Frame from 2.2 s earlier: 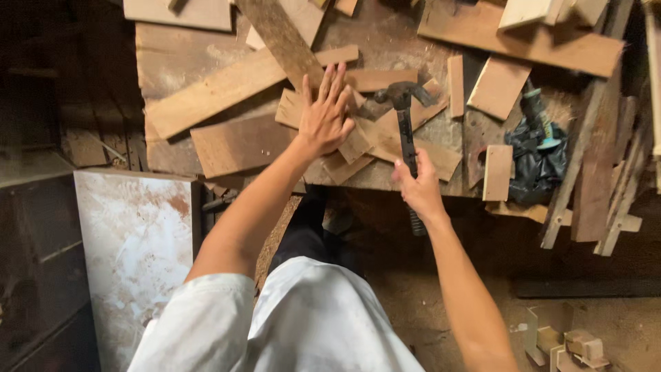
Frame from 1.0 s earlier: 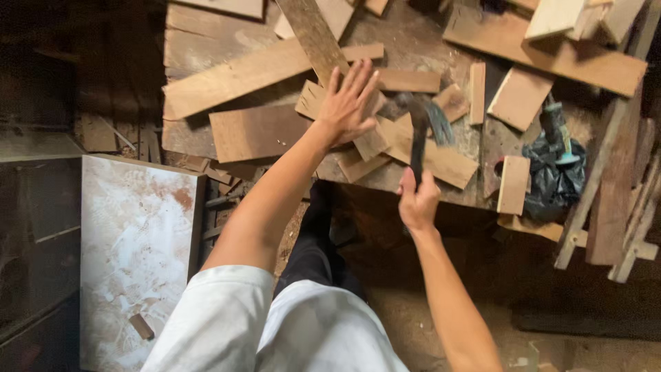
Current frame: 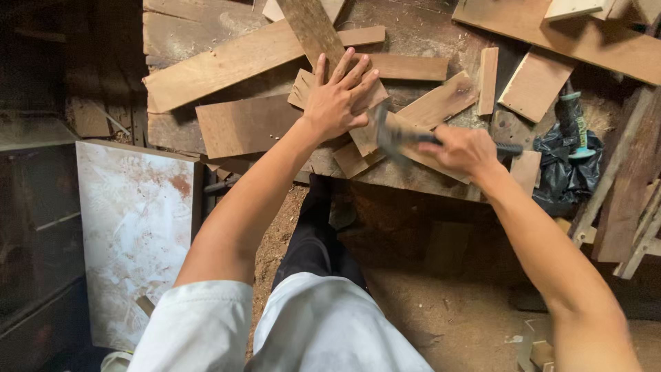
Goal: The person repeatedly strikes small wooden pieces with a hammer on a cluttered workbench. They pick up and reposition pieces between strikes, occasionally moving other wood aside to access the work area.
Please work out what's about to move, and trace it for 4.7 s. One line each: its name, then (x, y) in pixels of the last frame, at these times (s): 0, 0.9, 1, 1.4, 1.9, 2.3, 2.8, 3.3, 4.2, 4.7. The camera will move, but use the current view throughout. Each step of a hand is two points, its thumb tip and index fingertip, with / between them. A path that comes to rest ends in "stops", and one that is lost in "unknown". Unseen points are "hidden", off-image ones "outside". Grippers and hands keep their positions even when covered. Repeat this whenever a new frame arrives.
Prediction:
claw hammer with black handle: (426, 139) (422, 144) (424, 149) (432, 138) (428, 155) (415, 152) (414, 169) (435, 135) (418, 165) (427, 156)
long weathered wooden plank: (326, 54) (319, 50) (322, 57) (323, 57) (321, 57) (317, 59) (318, 58) (322, 58) (336, 74) (336, 76)
short reddish wooden block: (368, 93) (361, 90) (366, 98) (361, 102) (362, 103) (361, 105) (363, 104) (365, 101) (369, 132) (370, 133)
left hand: (369, 122)/(375, 72) (369, 126)/(372, 75) (366, 128)/(374, 75) (354, 135)/(378, 88) (356, 137)/(378, 84) (352, 133)/(377, 85) (356, 130)/(377, 84) (357, 136)/(376, 89) (379, 130)/(387, 89) (379, 133)/(384, 94)
right hand: (419, 152)/(446, 148) (422, 154)/(437, 141) (422, 155)/(440, 141) (429, 152)/(453, 139) (423, 162)/(448, 148) (407, 163)/(432, 154) (403, 165)/(427, 158) (418, 146)/(440, 144) (405, 171)/(407, 181) (413, 157)/(407, 166)

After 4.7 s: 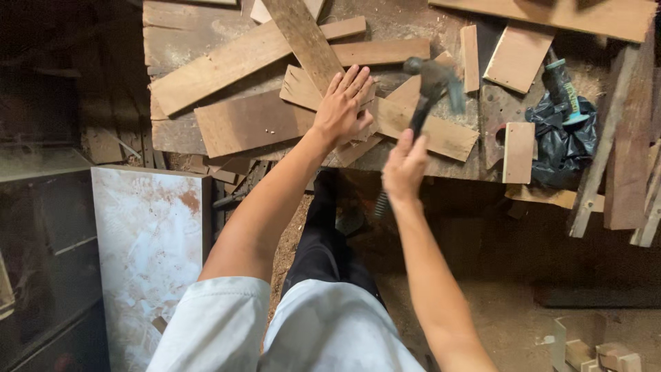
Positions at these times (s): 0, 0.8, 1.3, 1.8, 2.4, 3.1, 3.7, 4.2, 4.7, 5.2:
claw hammer with black handle: (415, 126) (394, 126) (408, 152) (412, 147) (413, 127) (417, 129) (440, 118) (437, 124) (432, 130) (421, 142)
long weathered wooden plank: (320, 62) (314, 56) (308, 50) (298, 46) (299, 50) (308, 59) (278, 51) (290, 99) (303, 127) (303, 131)
short reddish wooden block: (359, 116) (360, 115) (358, 115) (357, 99) (352, 83) (362, 88) (376, 44) stops
left hand: (368, 114)/(368, 76) (368, 117)/(369, 79) (370, 106)/(356, 60) (359, 136)/(350, 61) (372, 101)/(329, 48) (370, 107)/(334, 49) (364, 107)/(339, 44) (367, 122)/(366, 72) (375, 114)/(362, 77) (372, 106)/(363, 83)
right hand: (400, 128)/(397, 140) (385, 133)/(387, 141) (399, 156)/(397, 169) (405, 151)/(401, 166) (400, 129)/(402, 138) (403, 133)/(405, 141) (424, 120)/(425, 129) (417, 126)/(423, 129) (418, 134)/(418, 141) (409, 146)/(409, 150)

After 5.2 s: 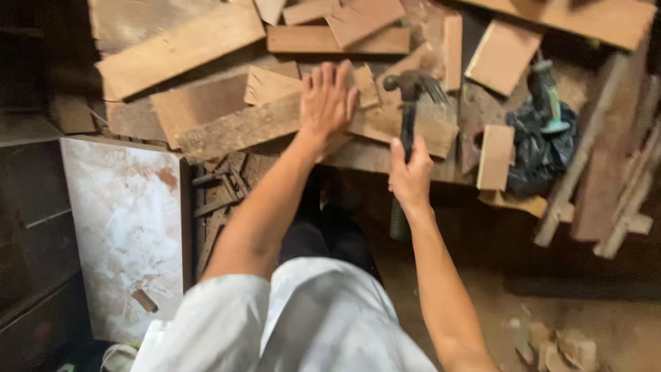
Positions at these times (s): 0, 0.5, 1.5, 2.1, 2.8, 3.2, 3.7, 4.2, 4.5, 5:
claw hammer with black handle: (407, 136) (412, 136) (389, 162) (404, 119) (407, 122) (399, 122) (414, 120) (401, 116) (410, 122) (398, 123)
left hand: (355, 91)/(345, 64) (353, 90)/(339, 73) (351, 87)/(340, 72) (350, 85)/(341, 74) (349, 85)/(341, 73) (350, 84)/(340, 75) stops
right hand: (393, 141)/(393, 143) (402, 141)/(406, 142) (384, 169)/(395, 158) (399, 125)/(409, 120) (400, 128)/(400, 136) (396, 128)/(398, 136) (400, 124)/(397, 131) (395, 123)/(397, 130) (401, 128)/(409, 127) (391, 124)/(399, 117)

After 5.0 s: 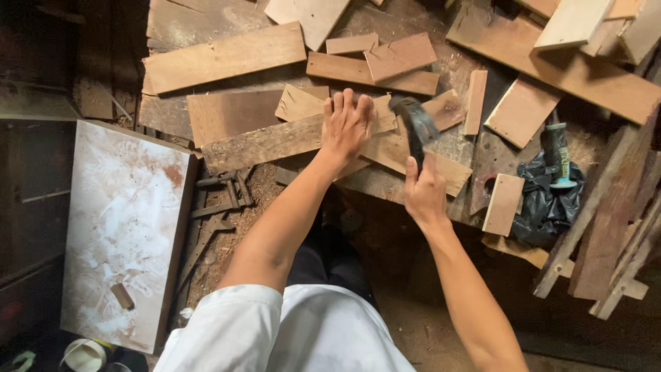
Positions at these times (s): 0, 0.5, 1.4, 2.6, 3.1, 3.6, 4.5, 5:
claw hammer with black handle: (417, 153) (430, 147) (439, 159) (424, 162) (409, 160) (402, 145) (425, 155) (416, 151)
long weathered wooden plank: (299, 136) (299, 134) (296, 133) (292, 128) (297, 155) (296, 151) stops
left hand: (372, 108)/(364, 100) (374, 109)/(366, 100) (372, 108)/(365, 97) (367, 103)/(358, 90) (356, 111)/(345, 78) stops
right hand: (410, 152)/(418, 148) (423, 148)/(432, 146) (439, 155)/(425, 165) (415, 170)/(411, 180) (400, 160)/(402, 166) (397, 151)/(402, 153) (411, 160)/(419, 158) (406, 161)/(430, 156)

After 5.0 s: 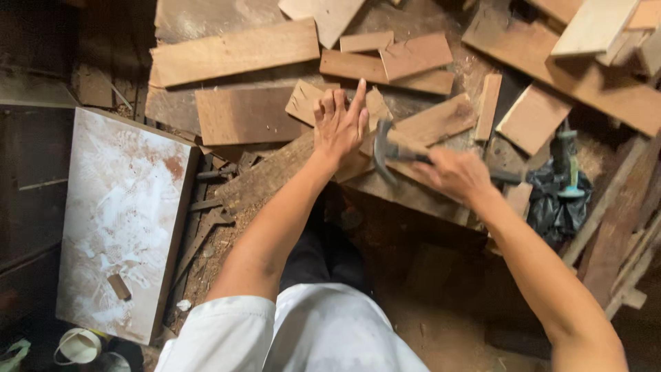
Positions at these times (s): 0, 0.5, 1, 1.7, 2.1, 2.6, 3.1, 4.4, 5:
claw hammer with black handle: (426, 159) (421, 172) (437, 161) (411, 156) (415, 171) (421, 160) (434, 154) (408, 145) (418, 164)
right hand: (415, 169)/(440, 164) (414, 175)/(425, 168) (425, 161)/(425, 172) (397, 153)/(406, 157) (410, 177)/(421, 166) (416, 167)/(430, 155) (427, 160)/(434, 163) (404, 153)/(412, 158) (409, 157)/(423, 148)

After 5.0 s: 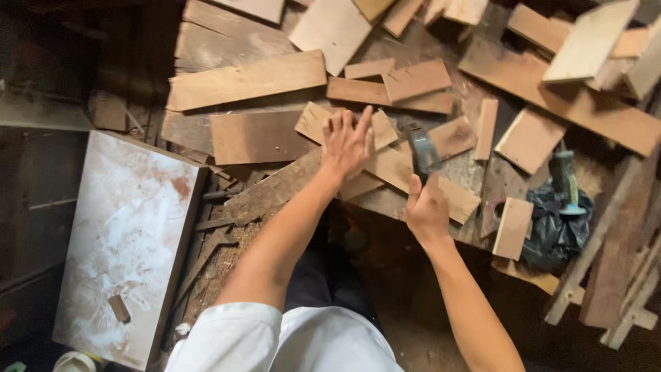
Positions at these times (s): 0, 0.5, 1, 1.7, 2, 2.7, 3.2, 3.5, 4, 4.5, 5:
claw hammer with black handle: (421, 176) (405, 152) (414, 155) (408, 161) (437, 180) (438, 109) (442, 122) (438, 132) (418, 131) (406, 140) (419, 128)
long weathered wooden plank: (310, 169) (305, 167) (308, 165) (302, 161) (306, 159) (303, 48) (318, 49) (289, 45) (294, 37) (303, 51) (313, 40)
left hand: (369, 128)/(366, 101) (370, 127)/(368, 101) (370, 127)/(368, 100) (368, 126)/(367, 100) (376, 160)/(364, 106) (379, 46)/(411, 28) (393, 62)/(421, 36) (373, 83)/(402, 50) (373, 69)/(396, 53) (372, 83)/(406, 58) (402, 65)/(407, 67)
right hand: (413, 169)/(426, 161) (404, 154)/(413, 159) (409, 159)/(417, 163) (408, 163)/(415, 173) (424, 168)/(425, 182) (431, 118)/(448, 127) (430, 122)/(446, 131) (429, 139)/(444, 147) (410, 144)/(419, 146) (396, 153)/(408, 160) (393, 146)/(409, 157)

